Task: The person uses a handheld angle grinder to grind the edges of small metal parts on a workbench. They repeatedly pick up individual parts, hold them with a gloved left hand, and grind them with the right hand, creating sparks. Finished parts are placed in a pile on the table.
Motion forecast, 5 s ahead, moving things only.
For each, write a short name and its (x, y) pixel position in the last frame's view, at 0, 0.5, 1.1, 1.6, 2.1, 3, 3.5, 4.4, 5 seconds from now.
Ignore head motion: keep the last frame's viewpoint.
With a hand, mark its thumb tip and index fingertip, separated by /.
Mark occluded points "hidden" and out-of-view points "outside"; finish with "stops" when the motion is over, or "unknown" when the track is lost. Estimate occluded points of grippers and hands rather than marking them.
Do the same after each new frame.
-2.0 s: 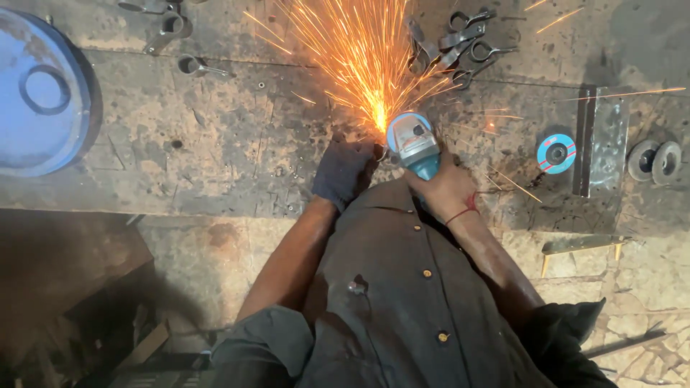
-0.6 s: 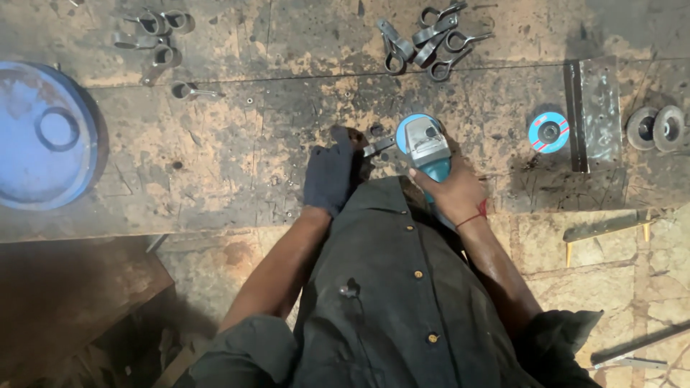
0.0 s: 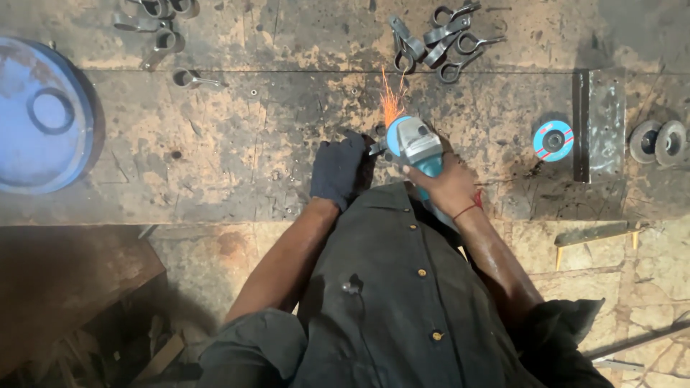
teal angle grinder with blue disc: (422, 153) (414, 155) (438, 153) (434, 154) (430, 152) (414, 152) (411, 145) (433, 153) (469, 159)
looped steel clamp: (375, 149) (372, 150) (374, 135) (370, 136) (373, 141) (369, 145) (367, 145) (378, 142) (373, 151)
left hand: (371, 157)/(364, 144) (367, 154)/(359, 146) (363, 141)/(353, 135) (361, 141)/(365, 131) (366, 140)/(366, 134) (363, 141)/(364, 135) (363, 142)/(363, 136) (368, 148)/(366, 140) (371, 164)/(367, 157)
right hand: (407, 172)/(438, 154) (402, 176)/(436, 161) (419, 173)/(454, 139) (416, 176)/(447, 169) (413, 171)/(445, 149) (401, 172)/(434, 149) (395, 166)/(429, 137) (415, 169)/(453, 146) (449, 173)/(472, 162)

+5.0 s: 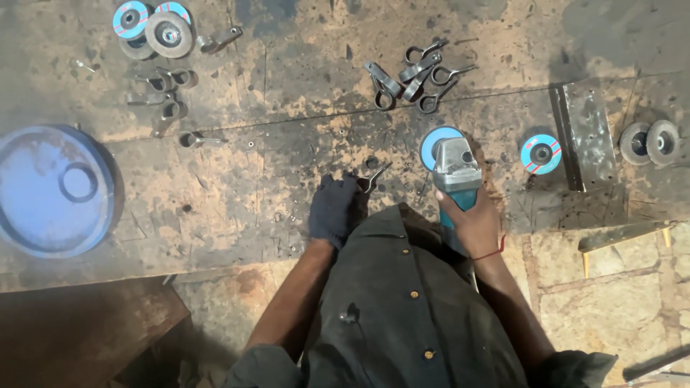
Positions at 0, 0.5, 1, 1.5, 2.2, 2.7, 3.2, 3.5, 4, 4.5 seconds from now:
teal angle grinder with blue disc: (458, 180) (463, 184) (477, 191) (478, 183) (465, 187) (431, 180) (416, 183) stops
looped steel clamp: (369, 181) (371, 181) (391, 115) (391, 105) stops
looped steel clamp: (196, 140) (196, 140) (196, 140) (174, 151) (354, 181) stops
left hand: (364, 195)/(359, 189) (365, 195)/(359, 188) (399, 142)/(381, 123) (203, 134)/(189, 142) (357, 185)/(348, 185) (358, 193)/(354, 191) (370, 191)/(366, 191) (370, 189)/(363, 189) (367, 193)/(362, 186) (366, 187)/(356, 174)
right hand: (440, 196)/(462, 183) (443, 199)/(465, 187) (460, 216)/(458, 203) (459, 199)/(476, 195) (450, 202)/(468, 186) (415, 199)/(445, 176) (403, 205)/(435, 190) (400, 206)/(430, 181) (400, 210)/(431, 197) (401, 207)/(433, 198)

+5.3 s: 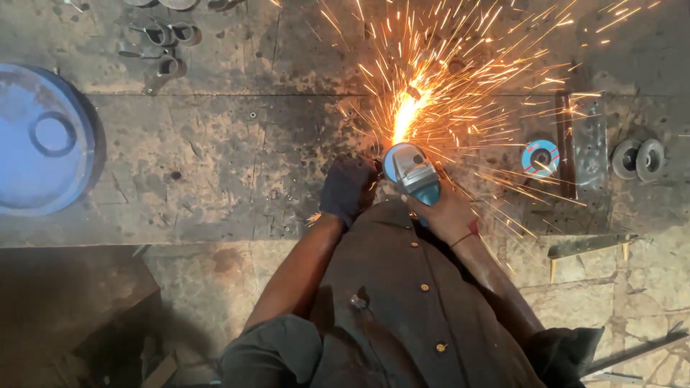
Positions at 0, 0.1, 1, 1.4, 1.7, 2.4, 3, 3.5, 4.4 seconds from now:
teal angle grinder with blue disc: (418, 179) (418, 179) (415, 182) (434, 174) (419, 177) (416, 180) (414, 178) (422, 174) (413, 178)
right hand: (405, 201)/(432, 184) (406, 203)/(430, 190) (401, 202)/(420, 185) (417, 194)/(450, 162) (407, 196)/(441, 187) (402, 202)/(426, 182) (401, 202)/(431, 189) (409, 192)/(435, 179) (399, 200)/(427, 180)

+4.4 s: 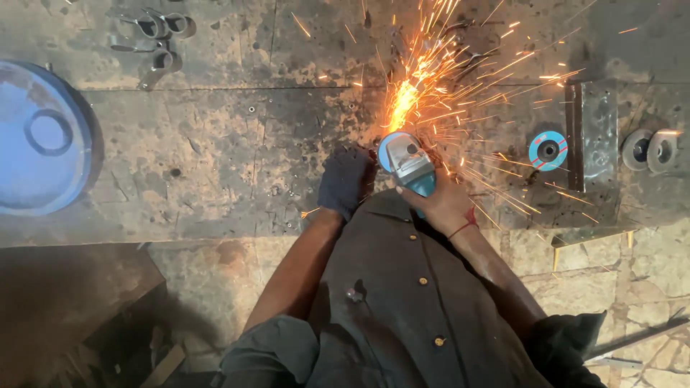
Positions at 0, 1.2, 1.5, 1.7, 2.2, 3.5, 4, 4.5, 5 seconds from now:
teal angle grinder with blue disc: (414, 170) (439, 165) (430, 158) (425, 154) (420, 148) (430, 159) (433, 160) (424, 164) (418, 167)
left hand: (373, 167)/(368, 160) (378, 156)/(370, 152) (372, 152)/(371, 151) (373, 154)/(373, 151) (373, 160)/(374, 145) (385, 163)/(369, 154) (370, 148)/(368, 141) (366, 157)/(364, 141) (368, 160)/(363, 141)
right hand: (399, 192)/(428, 172) (423, 184)/(453, 175) (413, 177)/(445, 142) (410, 173)/(442, 139) (405, 172)/(435, 142) (412, 176)/(446, 141) (417, 180)/(449, 153) (409, 185)/(444, 158) (405, 190)/(434, 176)

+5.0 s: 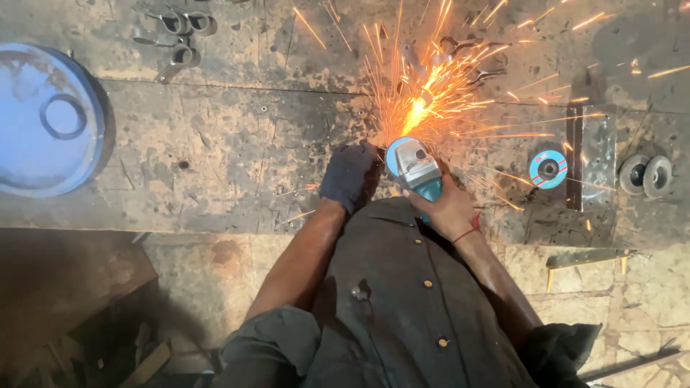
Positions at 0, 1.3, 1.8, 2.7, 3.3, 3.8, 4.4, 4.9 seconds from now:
teal angle grinder with blue disc: (422, 175) (419, 172) (418, 174) (422, 169) (418, 169) (419, 168) (434, 169) (423, 173)
left hand: (373, 165)/(370, 146) (378, 154)/(371, 151) (373, 161)/(371, 155) (375, 168)/(375, 158) (370, 170)/(369, 155) (378, 167)/(373, 156) stops
right hand: (408, 197)/(436, 185) (408, 195)/(438, 184) (408, 196)/(437, 181) (408, 187)/(442, 167) (406, 192)/(440, 163) (407, 192)/(439, 172) (415, 187)/(448, 156) (409, 192)/(441, 162)

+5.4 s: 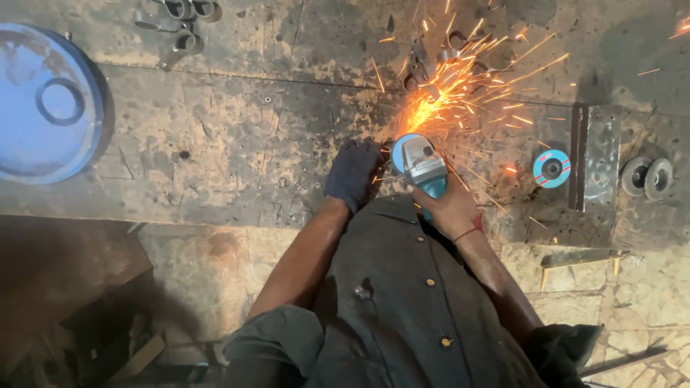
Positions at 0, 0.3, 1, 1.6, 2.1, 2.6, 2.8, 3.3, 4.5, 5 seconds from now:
teal angle grinder with blue disc: (427, 171) (423, 172) (423, 169) (418, 170) (447, 170) (435, 165) (424, 156) (419, 154) (416, 162) (417, 156)
left hand: (378, 170)/(375, 152) (378, 166)/(377, 152) (375, 164)/(379, 157) (375, 164)/(373, 158) (375, 162)/(376, 151) (370, 142)/(368, 138) stops
right hand: (414, 193)/(433, 189) (411, 193)/(439, 185) (411, 191)/(440, 183) (405, 193)/(437, 171) (428, 186)/(461, 166) (417, 180)/(453, 150) (408, 175)/(436, 157) (403, 175)/(437, 168) (400, 183)/(436, 168) (400, 175)/(433, 170)

